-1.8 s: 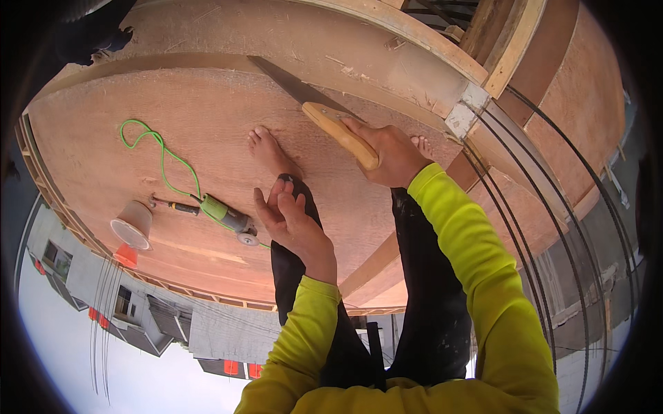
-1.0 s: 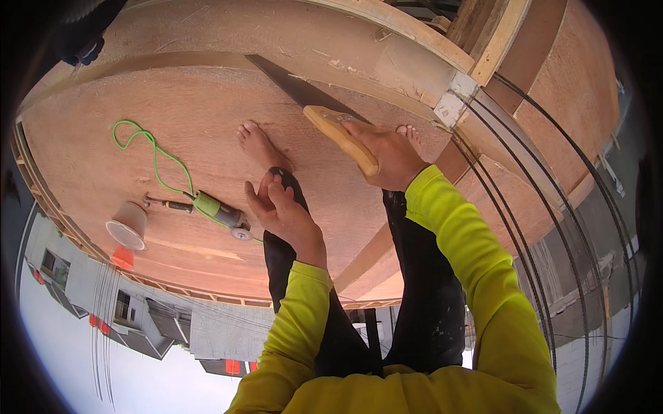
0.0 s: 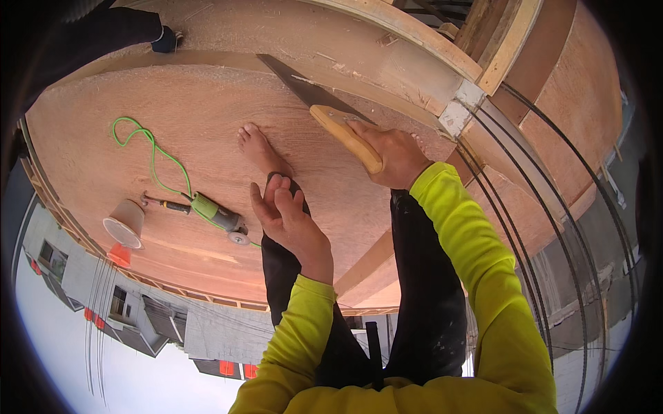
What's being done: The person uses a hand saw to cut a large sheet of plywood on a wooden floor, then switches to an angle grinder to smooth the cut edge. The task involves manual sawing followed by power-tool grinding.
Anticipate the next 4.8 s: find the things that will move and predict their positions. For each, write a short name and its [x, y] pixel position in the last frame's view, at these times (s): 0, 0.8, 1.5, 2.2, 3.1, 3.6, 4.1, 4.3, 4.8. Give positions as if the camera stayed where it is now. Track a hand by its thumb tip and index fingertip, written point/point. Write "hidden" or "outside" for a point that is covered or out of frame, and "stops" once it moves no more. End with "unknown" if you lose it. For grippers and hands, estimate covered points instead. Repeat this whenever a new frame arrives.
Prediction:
hand saw with wooden handle: [321, 101] [338, 105] [371, 140] [362, 138] [359, 116] [360, 121] [401, 153] [380, 115] [425, 172]
left hand: [265, 183]/[245, 181] [275, 195]/[251, 193] [282, 190]/[256, 186] [331, 217]/[297, 206] [341, 210]/[313, 202] [336, 219]/[315, 216] [332, 228]/[309, 223] [352, 213]/[326, 205] [358, 207]/[333, 197]
right hand: [376, 161]/[358, 120] [401, 176]/[387, 135] [426, 215]/[415, 171] [411, 196]/[399, 160] [413, 172]/[395, 134] [416, 183]/[404, 145] [443, 204]/[433, 175] [427, 177]/[418, 142] [470, 245]/[468, 209]

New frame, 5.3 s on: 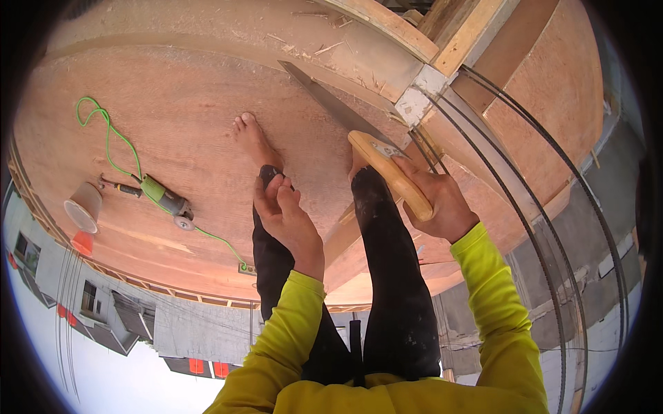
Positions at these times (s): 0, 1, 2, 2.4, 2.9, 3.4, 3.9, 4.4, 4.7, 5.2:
hand saw with wooden handle: [352, 123] [360, 122] [366, 114] [371, 116] [362, 117] [381, 136] [398, 154] [388, 125] [396, 138] [387, 129]
left hand: [286, 183]/[266, 175] [277, 190]/[256, 184] [291, 188]/[266, 179] [277, 186]/[254, 176] [265, 200]/[248, 196] [296, 187]/[274, 175] [283, 190]/[261, 184] [293, 177]/[266, 168] [284, 177]/[254, 167] [285, 187]/[253, 179]
right hand: [401, 190]/[392, 147] [405, 200]/[401, 159] [415, 182]/[405, 145] [416, 185]/[410, 148] [398, 183]/[393, 142] [418, 226]/[416, 179] [431, 224]/[429, 187] [427, 195]/[424, 162] [432, 206]/[429, 173] [430, 199]/[425, 163]

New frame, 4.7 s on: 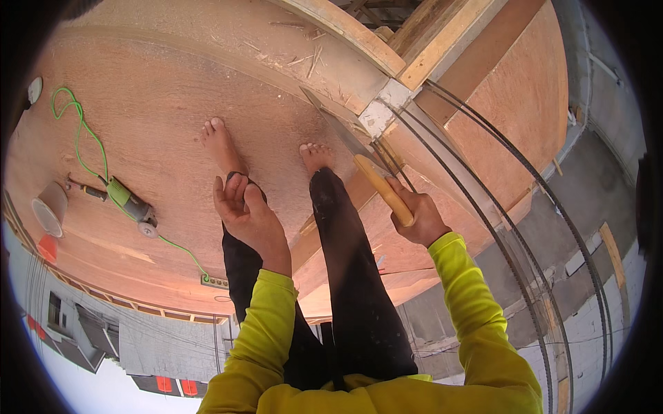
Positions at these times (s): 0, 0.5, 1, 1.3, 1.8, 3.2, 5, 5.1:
hand saw with wooden handle: [355, 146] [347, 138] [368, 167] [355, 151] [366, 162] [197, 156] [63, 328] [63, 328]
left hand: [249, 181]/[219, 172] [250, 192]/[218, 184] [229, 206]/[197, 201] [234, 198]/[200, 192] [223, 191]/[189, 188] [157, 233]/[144, 235] [156, 397]/[145, 365] [154, 402]/[146, 370]
right hand: [391, 209]/[387, 178] [388, 204]/[383, 170] [399, 225]/[393, 193] [389, 208]/[385, 176] [400, 211]/[396, 181] [258, 206]/[226, 196] [111, 406]/[73, 351] [101, 403]/[67, 350]

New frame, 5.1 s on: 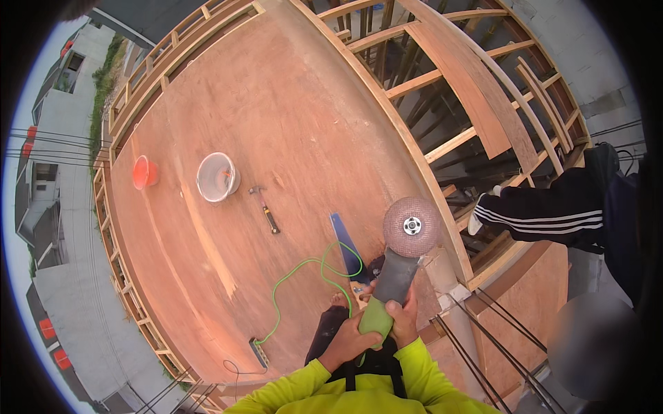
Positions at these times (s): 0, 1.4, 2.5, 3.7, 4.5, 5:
green and gray corded angle grinder: [395, 278] [297, 2] [299, 28] [280, 15] stops
left hand: [379, 331]/[381, 316] [324, 43]/[320, 56] [314, 42]/[319, 48] [296, 20]/[300, 25] [287, 10]/[291, 15] [289, 13]/[293, 18]
right hand: [380, 301]/[390, 269] [308, 32]/[317, 32] [304, 45]/[312, 49] [288, 26]/[295, 28] [280, 15]/[286, 17] [283, 19]/[289, 21]

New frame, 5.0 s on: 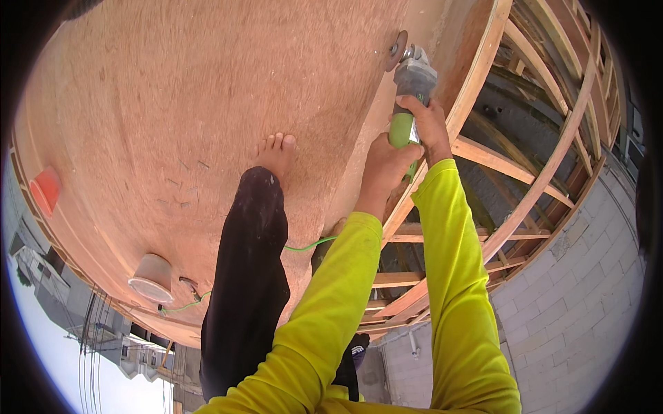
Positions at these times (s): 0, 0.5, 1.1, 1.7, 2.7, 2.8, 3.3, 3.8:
green and gray corded angle grinder: [409, 99] [401, 120] [388, 142] [374, 167] [370, 168] [369, 172] [349, 211] [356, 194]
left hand: [420, 149]/[410, 144] [408, 169]/[398, 164] [395, 191]/[388, 182] [375, 215]/[372, 203] [368, 214]/[366, 205] [367, 217]/[365, 208] [349, 248]/[347, 238] [356, 233]/[355, 222]
right hand: [400, 97]/[404, 97] [390, 118]/[394, 115] [378, 140]/[383, 137] [364, 167]/[375, 159] [359, 170]/[367, 163] [357, 174]/[367, 165] [341, 211]/[354, 197] [345, 195]/[360, 183]

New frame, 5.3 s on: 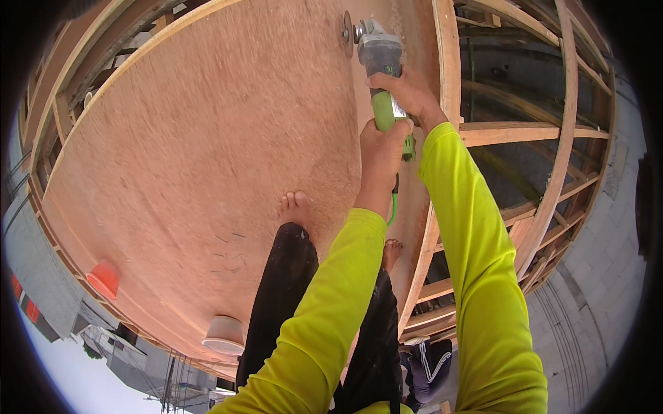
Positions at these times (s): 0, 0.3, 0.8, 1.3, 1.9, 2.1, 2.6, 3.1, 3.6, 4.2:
green and gray corded angle grinder: [384, 81] [385, 103] [384, 144] [379, 189] [379, 226] [379, 234] [380, 221] [373, 255] [367, 247] [372, 183]
left hand: [408, 120]/[403, 120] [403, 144]/[398, 141] [399, 185]/[394, 178] [390, 226]/[388, 217] [387, 261]/[385, 250] [386, 268]/[384, 258] [389, 256]/[387, 246] [380, 285]/[380, 277] [370, 279]/[372, 272] [379, 220]/[379, 212]
right hand: [369, 82]/[377, 81] [371, 102]/[378, 102] [372, 147]/[383, 136] [369, 193]/[381, 175] [370, 230]/[382, 210] [371, 240]/[384, 219] [371, 226]/[383, 207] [367, 259]/[381, 242] [365, 252]/[375, 228] [365, 186]/[374, 168]

